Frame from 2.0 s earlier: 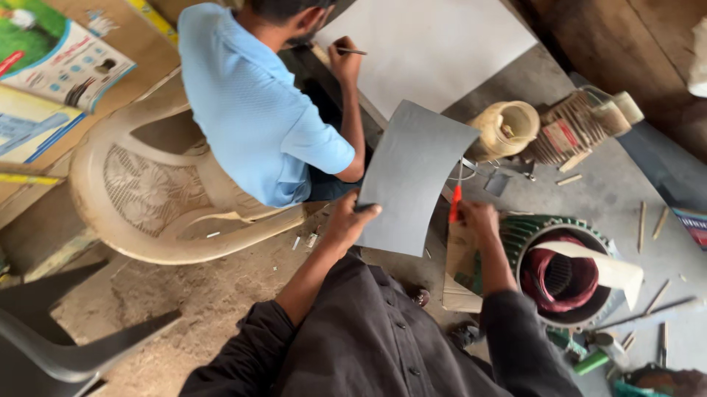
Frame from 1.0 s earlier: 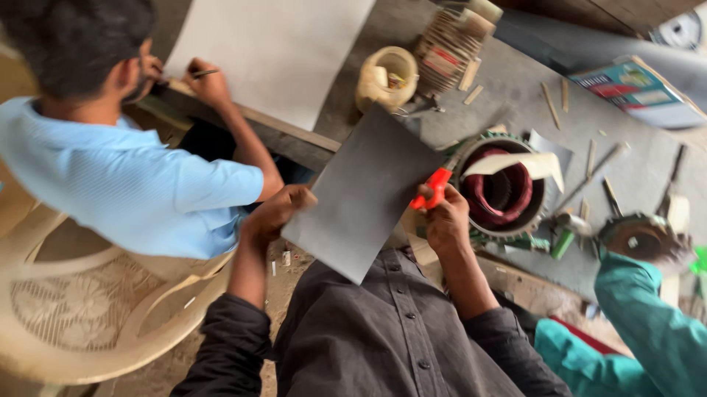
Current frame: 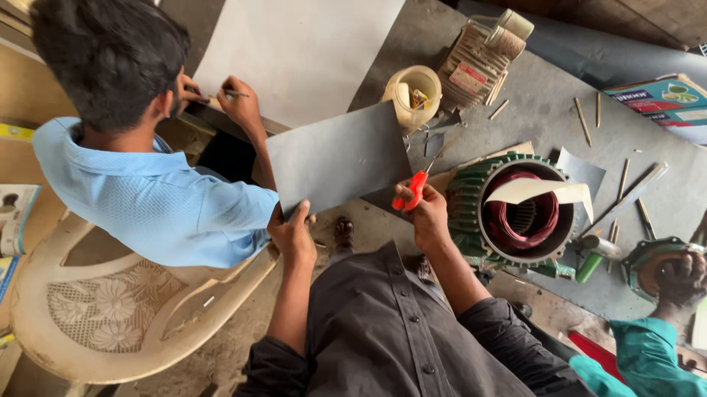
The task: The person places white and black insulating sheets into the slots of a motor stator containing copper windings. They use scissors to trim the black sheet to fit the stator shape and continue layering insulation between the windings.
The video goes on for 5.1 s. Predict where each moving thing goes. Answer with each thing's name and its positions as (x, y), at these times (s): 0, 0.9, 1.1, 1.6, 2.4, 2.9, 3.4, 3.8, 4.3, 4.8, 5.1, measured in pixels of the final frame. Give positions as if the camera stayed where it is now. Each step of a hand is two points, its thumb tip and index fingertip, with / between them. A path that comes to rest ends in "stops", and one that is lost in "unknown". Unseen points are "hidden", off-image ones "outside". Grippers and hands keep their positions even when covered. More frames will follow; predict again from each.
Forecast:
large black insulating sheet: (337, 160) (358, 146) (360, 153) (384, 159) (389, 157) (394, 160) (393, 162) (387, 160) (389, 164) (388, 168) (392, 173)
orange-handled scissors: (423, 176) (434, 256) (412, 272) (409, 256) (406, 253) (406, 254) (406, 255) (405, 252) (407, 251) (413, 244) (417, 235)
left hand: (305, 202)/(294, 195) (394, 183)/(390, 176) (407, 190)/(398, 179) (416, 203)/(404, 187) (420, 203)/(405, 191) (419, 206)/(407, 198) (419, 207)/(406, 195) (417, 204)/(402, 192) (416, 209)/(408, 204) (417, 212)/(403, 219) (418, 218)/(406, 227)
right hand: (400, 188)/(403, 185) (420, 268)/(419, 265) (401, 293)/(401, 290) (395, 274)/(395, 279) (394, 268)/(391, 274) (394, 269)/(389, 272) (393, 270)/(389, 277) (394, 266)/(391, 275) (396, 263)/(392, 272) (403, 254)/(399, 264) (409, 242)/(401, 254)

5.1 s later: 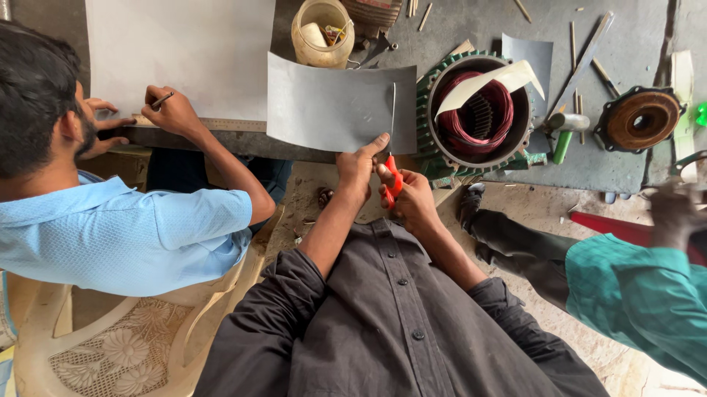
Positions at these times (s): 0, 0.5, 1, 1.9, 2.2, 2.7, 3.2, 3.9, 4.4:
large black insulating sheet: (342, 107) (348, 97) (340, 115) (280, 96) (307, 83) (319, 85) (320, 86) (323, 86) (329, 88)
orange-handled scissors: (391, 154) (402, 124) (411, 114) (397, 194) (377, 218) (358, 195) (357, 192) stops
left hand: (386, 139)/(379, 153) (389, 131)/(387, 139) (384, 153)/(379, 150) (303, 154)/(304, 148) (314, 145)/(312, 145) (321, 149)/(321, 151) (321, 148)/(321, 151) (322, 148)/(322, 150) (325, 152)/(325, 154)
right hand: (386, 164)/(385, 180) (401, 127)/(396, 148) (389, 139)/(396, 144) (397, 204)/(391, 208) (375, 239)/(372, 237) (356, 215)/(358, 220) (356, 212)/(355, 213) stops

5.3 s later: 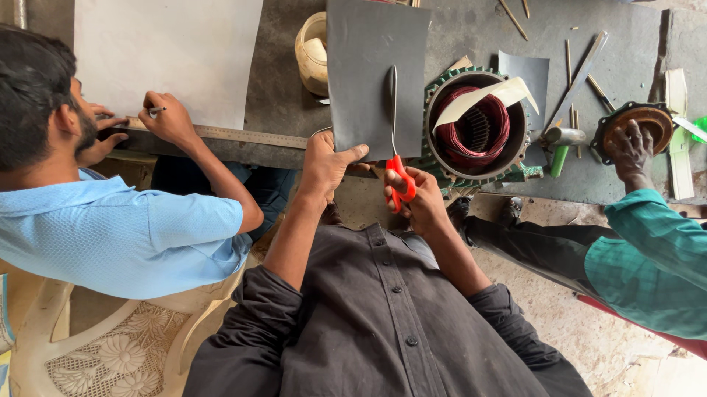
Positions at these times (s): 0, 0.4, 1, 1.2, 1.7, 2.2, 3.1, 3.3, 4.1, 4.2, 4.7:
large black insulating sheet: (376, 79) (381, 89) (368, 110) (368, 118) (329, 114) (317, 133) (312, 128) stops
orange-handled scissors: (394, 154) (400, 142) (394, 127) (399, 119) (388, 108) (406, 60) stops
white insulating sheet: (486, 96) (486, 96) (486, 96) (486, 96) (486, 96) (486, 96) (486, 96) (486, 96) (455, 100) (456, 101) (459, 113)
long black insulation strip: hidden hidden hidden (409, 76) (409, 76) (396, 66) (579, 18) outside outside outside outside
left hand: (366, 145)/(365, 141) (368, 153)/(365, 150) (364, 161)/(365, 157) (361, 165)/(363, 162) (321, 156)/(312, 143) (315, 174)/(304, 167) (378, 96)/(369, 89) (426, 53)/(420, 47) (433, 91)/(429, 96) (433, 93)/(430, 100) (431, 106)/(429, 109)
right hand: (390, 172)/(388, 180) (401, 157)/(394, 167) (395, 133)/(394, 155) (400, 124)/(392, 148) (384, 98)/(380, 113) (368, 113)/(405, 91) (611, 36)/(607, 24) (513, 39)/(498, 38) (471, 74)/(458, 72) (471, 72)/(458, 69) (483, 91)/(466, 78)

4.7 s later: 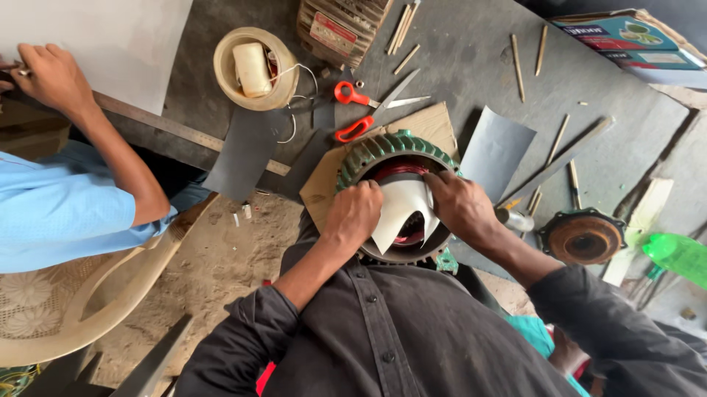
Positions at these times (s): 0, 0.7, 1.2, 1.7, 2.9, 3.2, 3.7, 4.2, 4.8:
white insulating sheet: (404, 204) (410, 204) (399, 186) (410, 184) (420, 184) (409, 184) (410, 183) (409, 170) (418, 189)
long black insulation strip: (402, 178) (418, 179) (407, 179) (376, 202) (419, 184) (477, 150) (501, 130) (451, 142) hidden
left hand: (369, 192)/(368, 191) (394, 181)/(393, 177) (365, 180)/(364, 182) (368, 180)/(366, 188) (405, 158)/(399, 161) (409, 153)/(402, 155) (409, 153)/(401, 158) (373, 161)/(373, 161) (374, 168)/(373, 174)
right hand: (437, 195)/(427, 171) (427, 188)/(421, 169) (432, 182)/(428, 171) (402, 171)/(394, 163) (450, 179)/(439, 160) (447, 174)/(441, 159) (444, 170)/(437, 155) (428, 157)/(420, 150) (397, 154)/(402, 157)

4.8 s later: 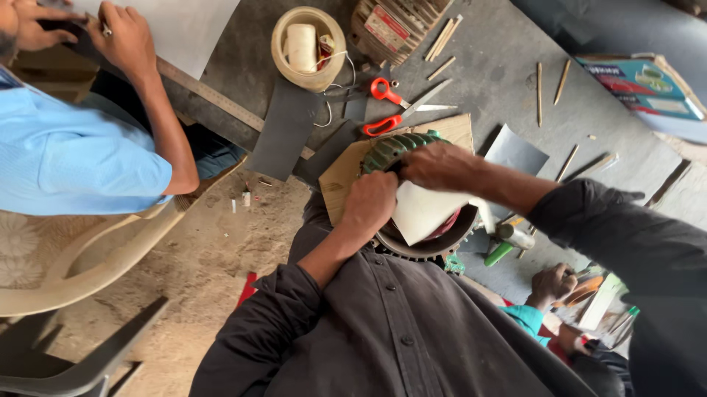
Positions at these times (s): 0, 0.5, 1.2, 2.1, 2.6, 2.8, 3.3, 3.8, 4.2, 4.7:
white insulating sheet: (428, 210) (430, 214) (427, 189) (423, 185) (435, 178) (459, 192) (444, 204) (459, 190) (455, 184) (457, 180)
left hand: (389, 185)/(387, 190) (392, 183)/(393, 189) (422, 180)/(425, 170) (429, 163)/(423, 164) (425, 168)/(427, 164) (415, 175)/(413, 172) (416, 168)/(412, 174) (421, 180)/(418, 183) (454, 169)/(456, 160) (448, 155)/(444, 160)
right hand: (413, 174)/(416, 177) (419, 176)/(409, 178) (453, 185)/(448, 184) (453, 186)/(456, 180) (458, 175)/(450, 171) (448, 174)/(442, 166) (436, 166)/(442, 171) (451, 169)/(447, 164) (496, 186)/(490, 173) (493, 182)/(489, 178)

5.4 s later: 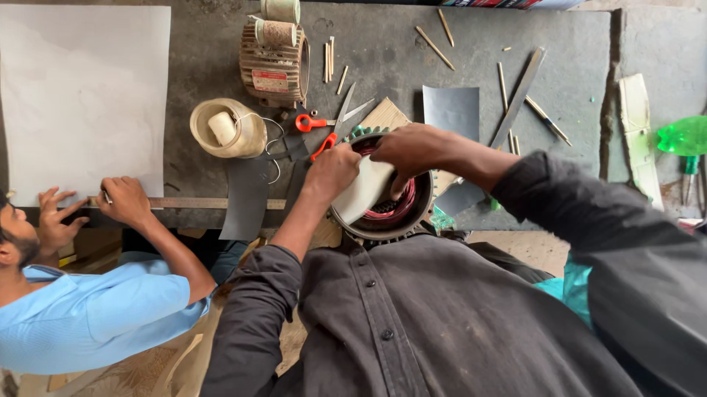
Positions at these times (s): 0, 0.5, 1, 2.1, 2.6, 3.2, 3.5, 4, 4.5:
white insulating sheet: (365, 187) (372, 184) (403, 180) (466, 108) (466, 108) (466, 108) (466, 108) (469, 106) (462, 100)
left hand: (356, 161)/(355, 164) (357, 152)/(358, 158) (356, 159)/(357, 163) (342, 179)/(341, 188) (344, 186)/(342, 187) (348, 179)/(341, 175) (352, 180)/(340, 175) (353, 182)/(342, 176) (351, 179)/(339, 167)
right hand: (393, 188)/(380, 164) (402, 164)/(412, 162) (457, 173)/(453, 160) (411, 144)/(410, 129) (414, 148)/(407, 139) (466, 127)/(460, 140) (465, 138)/(452, 157) (464, 130)/(456, 134) (471, 113)/(472, 111)

